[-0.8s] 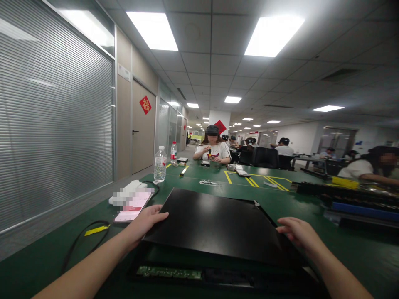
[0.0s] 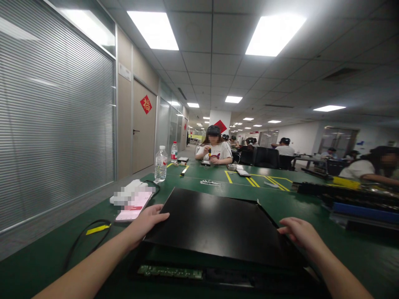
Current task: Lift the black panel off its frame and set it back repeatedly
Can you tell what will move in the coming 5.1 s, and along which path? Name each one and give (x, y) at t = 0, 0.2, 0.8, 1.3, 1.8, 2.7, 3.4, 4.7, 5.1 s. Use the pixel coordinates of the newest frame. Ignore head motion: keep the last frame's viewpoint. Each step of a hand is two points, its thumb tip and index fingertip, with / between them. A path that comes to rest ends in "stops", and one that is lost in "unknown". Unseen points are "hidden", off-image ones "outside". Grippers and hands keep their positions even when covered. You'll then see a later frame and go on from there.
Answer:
thin black rectangular panel: (216, 223) (216, 223) (218, 223) (217, 222) (215, 225) (214, 232) stops
left hand: (173, 213)/(177, 208) (173, 214)/(178, 209) (173, 216)/(179, 209) (171, 213)/(174, 204) (169, 215)/(169, 210) (165, 222)/(166, 220) (161, 218)/(167, 218) (165, 221)/(169, 213) (169, 239)/(175, 222)

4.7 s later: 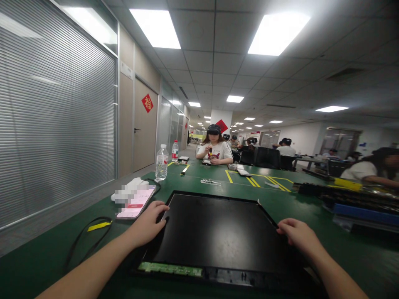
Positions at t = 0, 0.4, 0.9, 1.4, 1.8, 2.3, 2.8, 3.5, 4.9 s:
left hand: (166, 219)/(171, 211) (170, 237)/(177, 221) (163, 253)/(178, 223) (155, 263)/(180, 223) (152, 261)/(181, 222) (156, 257)/(179, 224) (164, 218)/(169, 212) (158, 218)/(169, 211) (160, 217)/(166, 212)

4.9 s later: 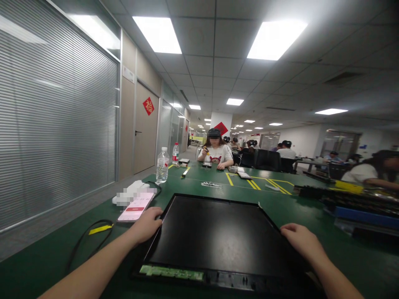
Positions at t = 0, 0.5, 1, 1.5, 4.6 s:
thin black rectangular panel: (216, 234) (218, 227) (218, 223) (218, 223) (309, 212)
left hand: (161, 220)/(167, 215) (166, 213)/(170, 204) (168, 210)/(168, 200) (171, 213)/(166, 200) (170, 225)/(174, 218)
right hand: (283, 230)/(280, 231) (285, 228)/(282, 231) (286, 229)/(283, 232) (285, 229)/(282, 232) (315, 218)/(311, 218)

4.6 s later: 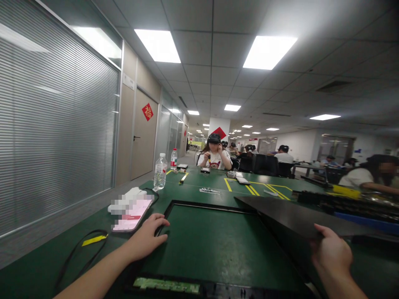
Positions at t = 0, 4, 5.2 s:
thin black rectangular panel: (305, 218) (218, 223) (209, 226)
left hand: (166, 235)/(171, 227) (161, 211)/(165, 203) (161, 213)/(162, 208)
right hand: (312, 225)/(308, 225) (276, 233)/(270, 231) (277, 228)/(272, 224)

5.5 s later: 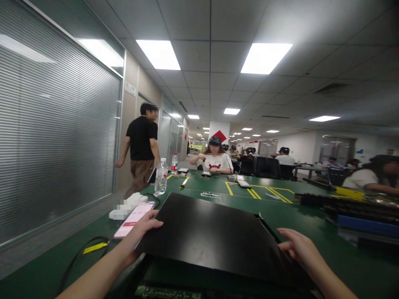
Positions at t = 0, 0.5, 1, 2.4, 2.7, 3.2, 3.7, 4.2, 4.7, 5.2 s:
thin black rectangular panel: (212, 233) (213, 235) (215, 239) (217, 242) (217, 241) (217, 241) (218, 241) (218, 241) (218, 242) (216, 248)
left hand: (164, 222)/(165, 215) (165, 225)/(166, 217) (167, 227)/(167, 221) (173, 233)/(176, 225) (172, 234)/(177, 222) (171, 233)/(178, 219) (171, 234)/(177, 219) (172, 232)/(178, 219) (168, 232)/(169, 225) (165, 240)/(168, 235)
right hand: (283, 230)/(278, 230) (285, 230)/(280, 234) (284, 231)/(282, 237) (284, 238)/(283, 244) (284, 238)/(283, 244) (285, 239)/(283, 245) (284, 239)/(282, 243) stops

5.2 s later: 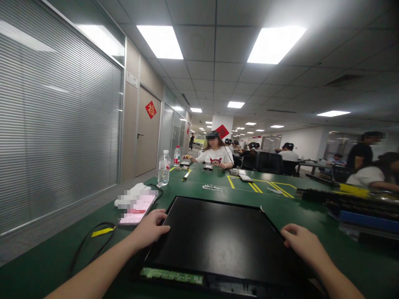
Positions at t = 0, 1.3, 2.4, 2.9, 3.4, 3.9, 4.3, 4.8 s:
left hand: (169, 227)/(171, 222) (168, 228)/(170, 222) (170, 256)/(181, 227) (162, 268)/(183, 232) (164, 269)/(183, 233) (163, 269)/(184, 234) (159, 270)/(183, 235) (159, 268)/(183, 237)

